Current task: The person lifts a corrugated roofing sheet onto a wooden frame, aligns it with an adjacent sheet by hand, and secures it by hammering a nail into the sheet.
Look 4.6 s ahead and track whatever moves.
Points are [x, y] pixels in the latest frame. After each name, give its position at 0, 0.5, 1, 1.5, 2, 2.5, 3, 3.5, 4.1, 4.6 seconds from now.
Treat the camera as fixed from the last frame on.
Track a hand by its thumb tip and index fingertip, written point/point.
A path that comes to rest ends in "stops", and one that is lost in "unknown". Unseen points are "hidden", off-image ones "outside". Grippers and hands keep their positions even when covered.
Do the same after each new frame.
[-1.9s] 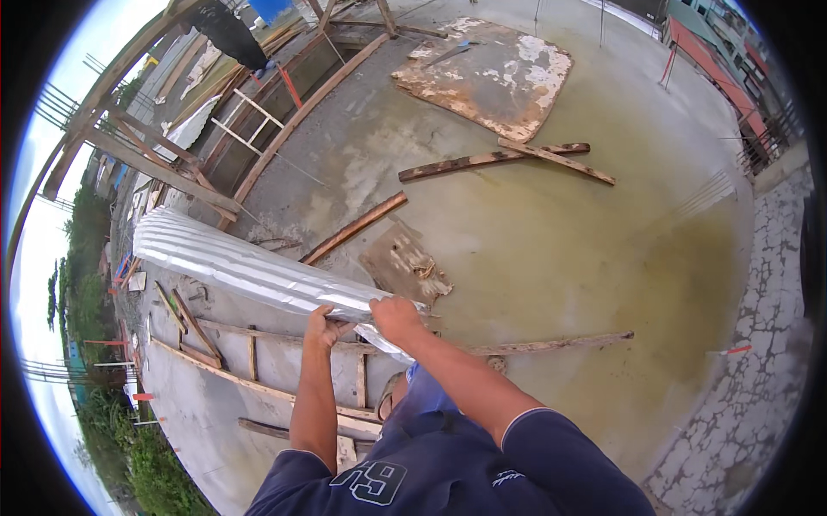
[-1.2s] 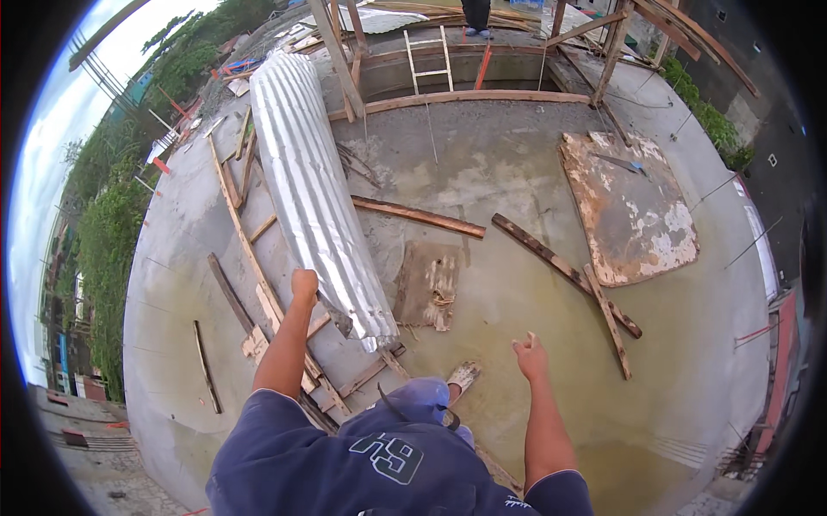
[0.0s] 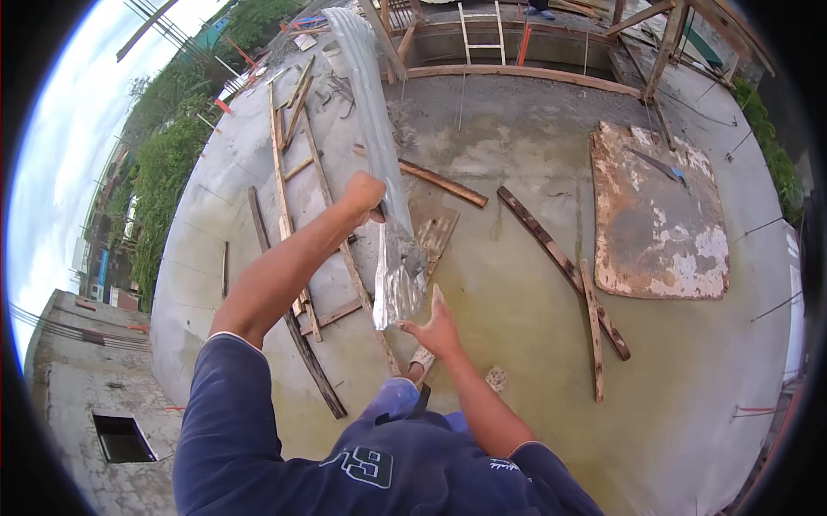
weathered corrugated metal roofing sheet: [377, 142] [365, 164] [385, 150] [450, 275] [536, 298] [726, 455] [729, 439] [754, 300] [758, 246] hidden
left hand: [373, 182]/[374, 186] [421, 195]/[421, 204] [526, 298]/[519, 231] [453, 291]/[422, 239] [666, 511]/[667, 480] unknown
right hand: [407, 317]/[436, 289] [456, 295]/[464, 298] [551, 362]/[558, 363] [547, 390]/[557, 384] [660, 497]/[667, 494] unknown

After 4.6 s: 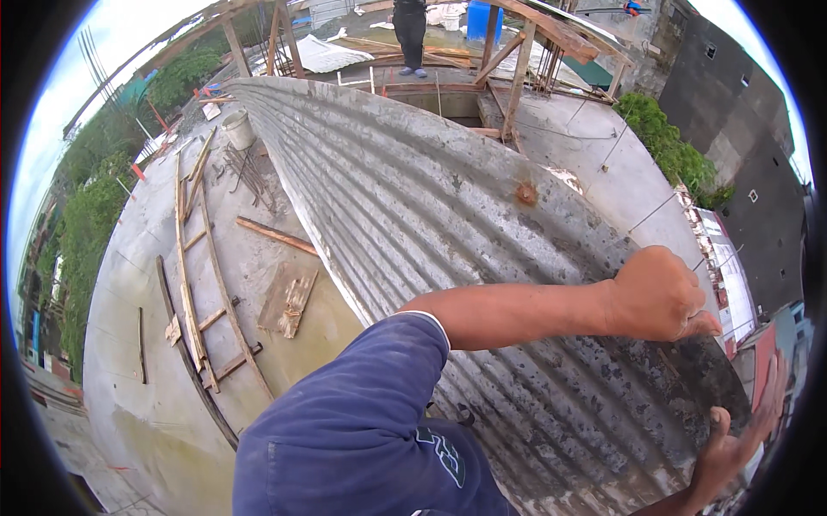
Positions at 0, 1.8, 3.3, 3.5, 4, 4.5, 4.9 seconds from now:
weathered corrugated metal roofing sheet: [420, 219] [469, 239] [419, 127] [437, 106] [605, 106] [656, 126] [642, 118]
left hand: [707, 330]/[673, 304] [699, 314]/[667, 288] [315, 129]/[291, 128] [335, 102]/[308, 102] [511, 39]/[494, 50] [640, 71]/[625, 72] [629, 68]/[620, 68]
right hand: [743, 393]/[778, 362] [725, 384]/[765, 341] [746, 125]/[749, 130] [735, 105]/[738, 112] [767, 132]/[768, 132] [781, 207]/[782, 204] [658, 274]/[646, 280]

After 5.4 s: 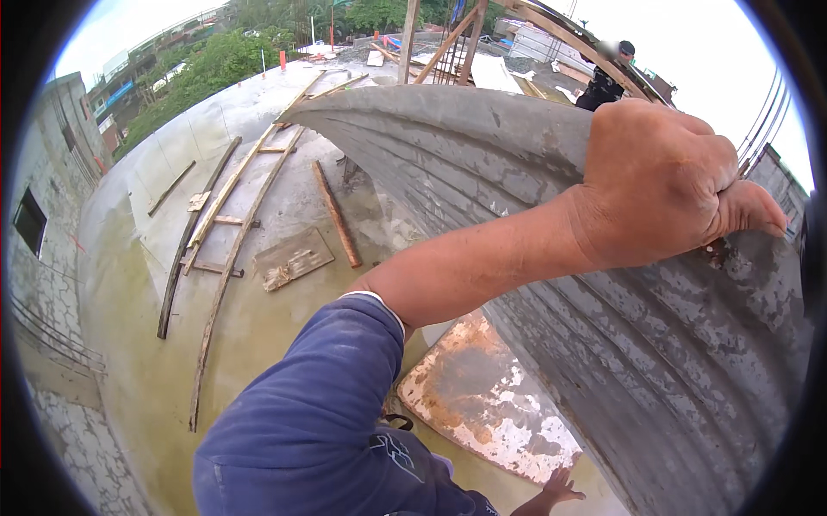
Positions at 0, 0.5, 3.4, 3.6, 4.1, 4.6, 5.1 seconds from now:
weathered corrugated metal roofing sheet: [581, 310] [583, 327] [536, 299] [542, 302] [563, 294] [576, 287] [574, 285]
right hand: [588, 494]/[573, 477] [555, 510]/[553, 497] [508, 397]/[512, 387] [507, 395]/[510, 385] [529, 358]/[536, 347] [537, 350]/[545, 338] [535, 352]/[541, 339]

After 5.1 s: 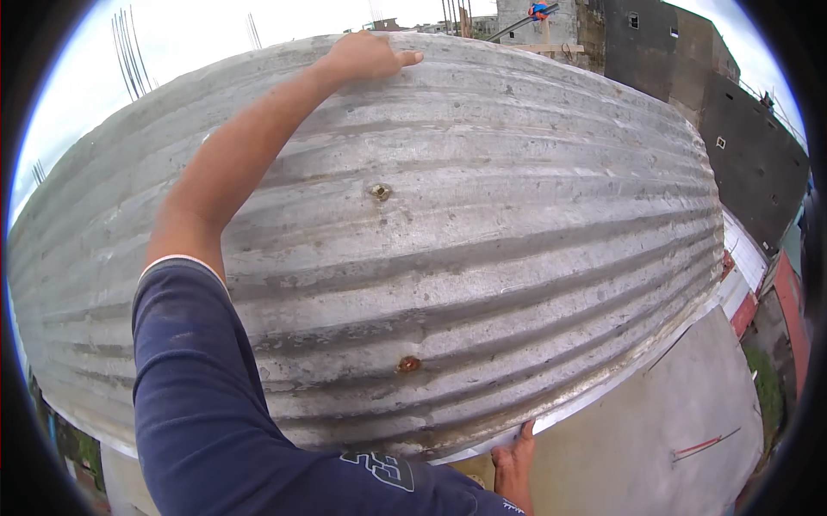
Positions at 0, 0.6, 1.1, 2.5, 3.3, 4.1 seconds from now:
weathered corrugated metal roofing sheet: [368, 239] [380, 369] [493, 464] [474, 476] outside outside
left hand: [411, 69]/[376, 52] [408, 110]/[371, 80] [474, 122]/[416, 97] [481, 118]/[418, 94] [533, 80]/[421, 54] outside
right hand: [535, 416]/[520, 404] [637, 494]/[615, 481] [687, 501]/[675, 488] [688, 513]/[675, 500] [701, 504]/[692, 491] unknown

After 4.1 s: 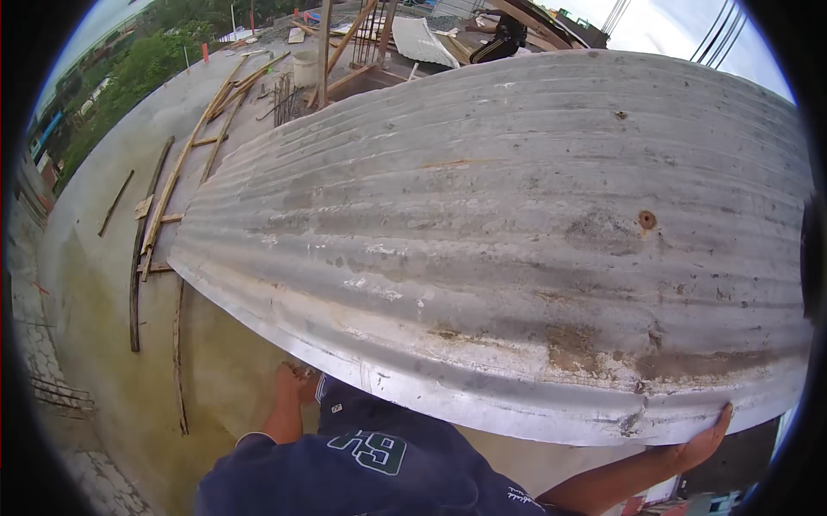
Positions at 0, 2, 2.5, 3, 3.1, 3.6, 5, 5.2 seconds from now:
weathered corrugated metal roofing sheet: [556, 213] [347, 333] [505, 366] [533, 368] [547, 358] [590, 307] [634, 320] [646, 327]
left hand: [278, 355]/[284, 351] [175, 255]/[198, 216] [299, 269]/[344, 234] [426, 334]/[433, 292] [441, 310]/[444, 286] [462, 237]/[460, 212] [541, 348]/[534, 324] [572, 352]/[561, 331]
right hand: [724, 413]/[729, 403] [559, 416]/[564, 406] [575, 431]/[583, 428] [595, 408]/[600, 408] [596, 402]/[603, 400] [624, 372]/[617, 358] [643, 386]/[651, 372] [652, 380]/[659, 367]

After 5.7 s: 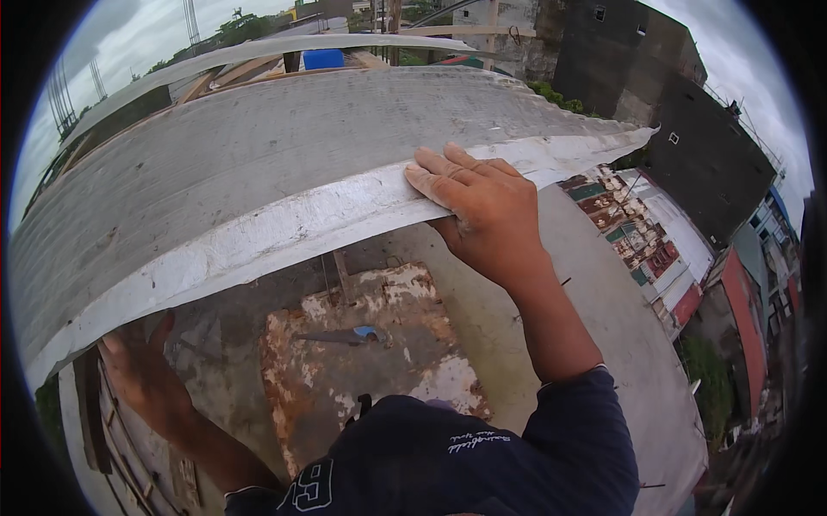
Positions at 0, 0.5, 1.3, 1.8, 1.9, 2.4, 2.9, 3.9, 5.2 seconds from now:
weathered corrugated metal roofing sheet: [297, 148] [241, 141] [299, 121] [409, 100] [450, 111] [504, 105] [531, 126] [602, 134] [569, 116]
left hand: [106, 339]/[106, 301] [154, 328]/[141, 314] [264, 183]/[246, 157] [358, 157]/[343, 114] [452, 160]/[452, 108] [535, 175]/[542, 136] [553, 173]/[561, 147] [636, 205]/[616, 196] [634, 195]/[618, 199]
right hand: [433, 202]/[415, 170] [388, 174]/[377, 150] [313, 192]/[316, 159] [650, 329]/[650, 327] [628, 366]/[627, 366] [647, 389]/[645, 390] [682, 276]/[679, 276] [659, 195]/[650, 201] [595, 117]/[583, 121]

